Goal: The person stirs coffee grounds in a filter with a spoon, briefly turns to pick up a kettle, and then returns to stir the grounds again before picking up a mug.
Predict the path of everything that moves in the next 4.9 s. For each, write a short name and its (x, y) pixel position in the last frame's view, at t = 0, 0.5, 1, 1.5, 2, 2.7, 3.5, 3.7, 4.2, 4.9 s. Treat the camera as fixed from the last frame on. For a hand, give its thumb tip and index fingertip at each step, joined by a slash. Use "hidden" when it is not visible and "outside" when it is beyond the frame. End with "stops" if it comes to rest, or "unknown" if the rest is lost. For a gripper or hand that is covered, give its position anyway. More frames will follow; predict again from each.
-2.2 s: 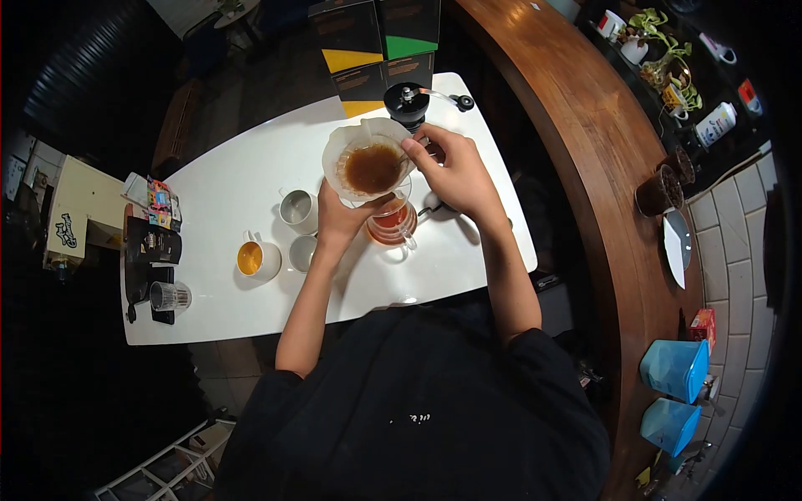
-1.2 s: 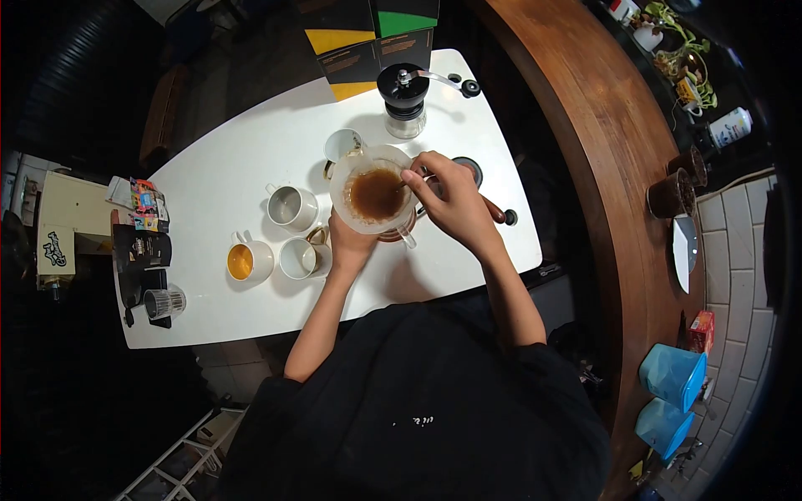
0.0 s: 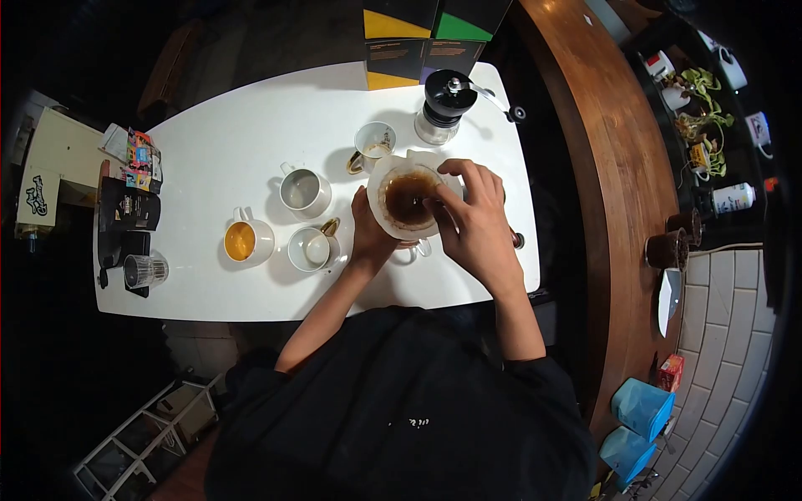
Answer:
metal spoon: (424, 199) (419, 195) (426, 193) (431, 187) (430, 186) (429, 194) (441, 189) (438, 187) (437, 192) (437, 195)
right hand: (429, 207)/(433, 196) (425, 205)/(426, 191) (427, 201)/(431, 189) (431, 196)/(437, 186) (429, 197)/(434, 186) (432, 197)/(438, 188) (438, 195)/(443, 186) (437, 194)/(441, 185) (437, 199)/(442, 190) (445, 201)/(447, 191)

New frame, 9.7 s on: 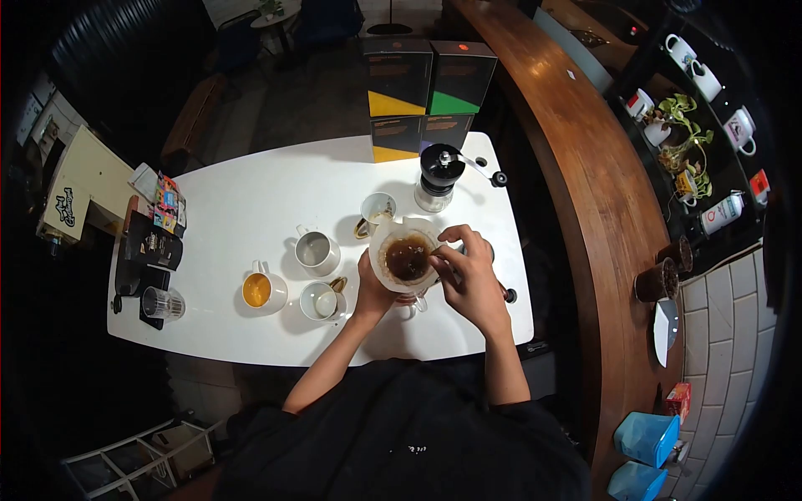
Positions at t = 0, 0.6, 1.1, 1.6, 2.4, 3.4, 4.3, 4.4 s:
left hand: (421, 274)/(404, 248) (419, 292)/(404, 253) (417, 295)/(396, 247) (418, 293)/(399, 254) (420, 282)/(406, 251) (421, 270)/(404, 244) (417, 282)/(405, 253) (419, 278)/(403, 250)

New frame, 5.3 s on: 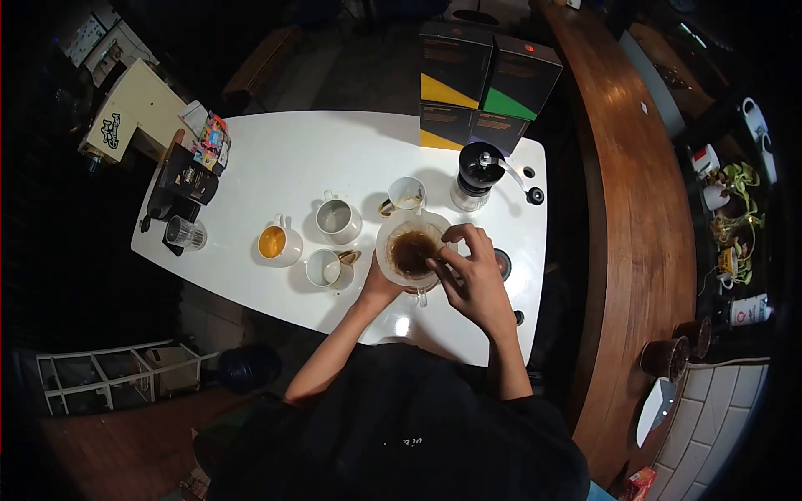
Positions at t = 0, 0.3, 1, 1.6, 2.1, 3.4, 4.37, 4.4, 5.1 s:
metal spoon: (431, 257) (427, 250) (426, 244) (424, 244) (429, 249) (429, 243) stops
right hand: (431, 265)/(437, 259) (426, 260)/(432, 253) (426, 253)/(435, 248) (428, 255)/(435, 248) (431, 258)/(436, 251) (428, 251)/(436, 245) (425, 253)/(433, 245) (424, 254)/(431, 246) (430, 247)/(439, 242)

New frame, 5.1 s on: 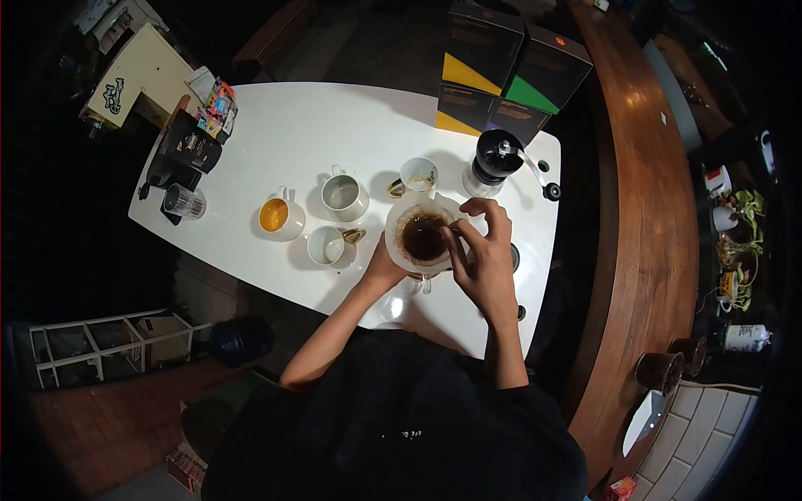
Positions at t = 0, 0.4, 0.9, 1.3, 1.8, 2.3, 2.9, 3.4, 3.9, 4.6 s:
metal spoon: (445, 227) (450, 228) (457, 236) (463, 224) (464, 218) (456, 235) (463, 221) (463, 224) (457, 241) (472, 243)
left hand: (439, 255)/(429, 223) (436, 253)/(428, 222) (434, 257)/(425, 223) (433, 258)/(423, 222) (434, 256)/(424, 220) (431, 257)/(425, 225) (432, 258)/(424, 223) (434, 259)/(425, 224) (425, 269)/(401, 222) (359, 321)/(359, 313)
right hand: (443, 234)/(453, 229) (448, 235)/(458, 230) (475, 226)/(471, 231) (491, 207)/(483, 216) (486, 218)/(491, 219) (462, 231)/(467, 233) (485, 203)/(476, 214) (479, 218)/(483, 222) (465, 238)/(478, 247) (379, 329)/(375, 321)

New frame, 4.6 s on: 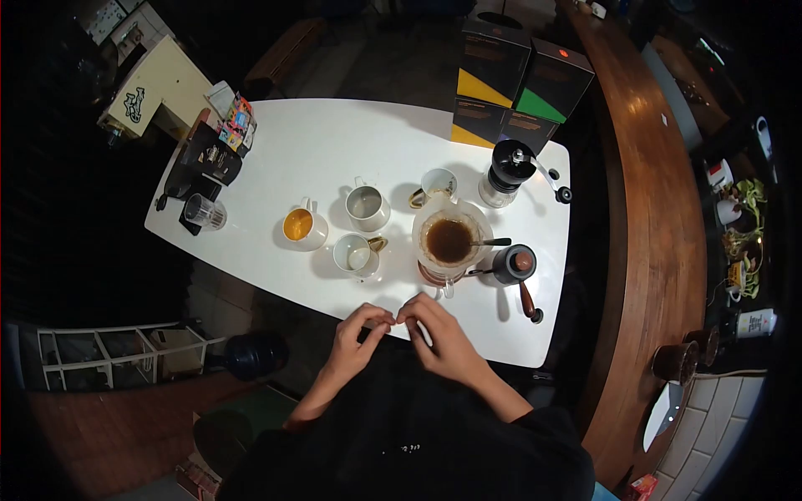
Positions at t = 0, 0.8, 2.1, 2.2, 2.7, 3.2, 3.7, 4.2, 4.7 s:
left hand: (386, 322)/(386, 314) (380, 357)/(379, 353) outside outside outside outside (397, 464)/(380, 457) (350, 352)/(334, 360) (371, 335)/(375, 314)
right hand: (408, 327)/(405, 318) (382, 363)/(386, 363) outside outside outside outside (385, 489)/(386, 488) (359, 373)/(367, 373) (434, 327)/(440, 319)

